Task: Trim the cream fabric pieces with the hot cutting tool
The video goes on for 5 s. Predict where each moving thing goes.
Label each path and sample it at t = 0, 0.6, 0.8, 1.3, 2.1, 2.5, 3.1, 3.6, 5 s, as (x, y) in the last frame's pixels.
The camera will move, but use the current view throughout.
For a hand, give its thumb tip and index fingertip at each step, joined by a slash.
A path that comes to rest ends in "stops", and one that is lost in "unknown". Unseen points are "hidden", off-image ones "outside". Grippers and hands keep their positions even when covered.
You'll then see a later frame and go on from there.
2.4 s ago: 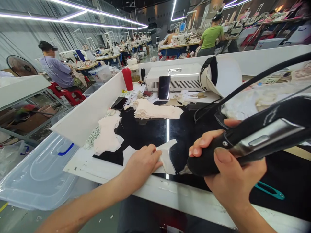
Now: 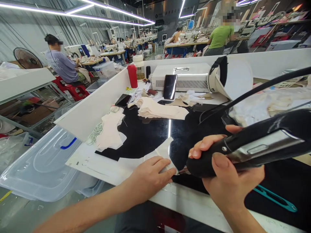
black hot cutting tool: (255, 142) (242, 129) (241, 128) (237, 123) (247, 134) (249, 134) (248, 135) (238, 127) (230, 125)
cream fabric piece: (152, 162) (151, 162) (153, 160) (152, 160) (161, 169) (161, 169) (161, 171) (162, 169) (159, 172)
left hand: (173, 176)/(174, 171) (172, 178)/(174, 171) (172, 178)/(174, 171) (172, 180)/(174, 170) (170, 165)/(175, 163) (166, 166)/(172, 162) (165, 177)/(171, 167) (166, 178)/(171, 167) (160, 149)/(168, 155)
right hand: (208, 147)/(226, 128) (198, 135)/(218, 121) (197, 133)/(217, 120) (194, 130)/(211, 117) (200, 141)/(219, 124) (201, 142)/(219, 125) (198, 141)/(220, 125) (194, 133)/(214, 120) (190, 131)/(209, 118)

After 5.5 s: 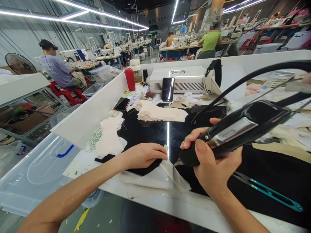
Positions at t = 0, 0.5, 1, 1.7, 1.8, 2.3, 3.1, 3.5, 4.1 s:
black hot cutting tool: (234, 128) (233, 128) (225, 123) (224, 122) (222, 120) (216, 121) (211, 121) stops
left hand: (157, 155)/(168, 162) (157, 160)/(166, 164) (157, 160)/(167, 164) (155, 159)/(166, 163) (155, 159)/(166, 163) (156, 159)/(167, 163) (153, 161)/(164, 164) stops
right hand: (194, 137)/(211, 122) (192, 135)/(210, 120) (189, 131)/(207, 118) (189, 128)/(206, 116) (189, 126)/(206, 115) (186, 125)/(197, 121) (180, 126)/(195, 126) stops

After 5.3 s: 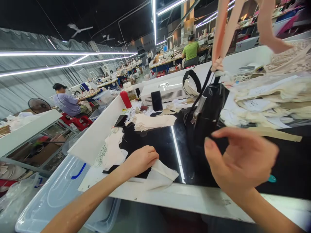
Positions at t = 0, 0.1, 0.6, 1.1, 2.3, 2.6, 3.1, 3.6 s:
cream fabric piece: (156, 177) (158, 174) (171, 174) (149, 141) (154, 123) (157, 124) (155, 124) (153, 125)
left hand: (155, 158)/(156, 161) (156, 156)/(157, 160) (152, 144)/(152, 149) (130, 138)/(132, 138) (144, 112)/(146, 111) (148, 122)/(147, 117) (149, 125)/(148, 119) (148, 124)/(147, 120)
right hand: (197, 138)/(204, 134) (183, 150)/(178, 146) (161, 151)/(158, 169) (154, 135)/(162, 139) (159, 120)/(160, 118) (162, 118)/(164, 114) (153, 124)/(151, 119) (155, 127)/(155, 121)

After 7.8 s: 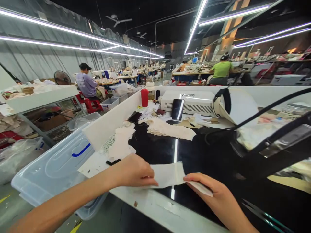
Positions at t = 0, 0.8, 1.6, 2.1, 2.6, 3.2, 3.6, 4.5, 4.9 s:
black hot cutting tool: (275, 150) (275, 150) (232, 133) (229, 131) (239, 132) (247, 132) (268, 132) (269, 135) (272, 135)
cream fabric piece: (168, 175) (168, 190) (169, 194) (167, 191) (164, 189) (164, 185) (163, 186) (162, 184) (162, 184)
left hand: (159, 176)/(150, 177) (185, 190)/(184, 195) (190, 191)/(191, 202) (188, 191)/(191, 204) (186, 192)/(189, 203) (197, 191)/(193, 197) (183, 179)/(185, 180) (181, 177)/(184, 181) (182, 176)/(185, 180)
right hand: (188, 177)/(187, 178) (292, 185)/(303, 176) (221, 137)/(231, 129) (223, 138)/(228, 130) (226, 138)/(230, 128) (228, 140)/(230, 129) (234, 138)/(236, 136) (224, 137)/(227, 139) (225, 139)/(226, 140)

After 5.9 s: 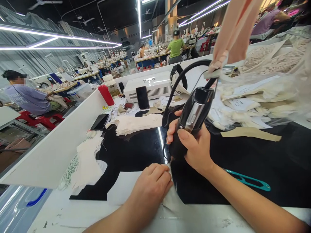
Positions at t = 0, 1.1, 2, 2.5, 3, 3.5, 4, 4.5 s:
black hot cutting tool: (192, 120) (194, 120) (193, 120) (188, 119) (222, 128) (231, 139) (226, 139) (236, 143)
cream fabric piece: (142, 189) (146, 190) (147, 189) (147, 189) (143, 183) (139, 176) stops
right hand: (175, 128)/(177, 118) (176, 130)/(181, 120) (173, 132)/(178, 120) (168, 132)/(178, 119) (190, 146)/(198, 126) (195, 157)/(200, 133) (194, 158)/(198, 135) (199, 161)/(203, 138)

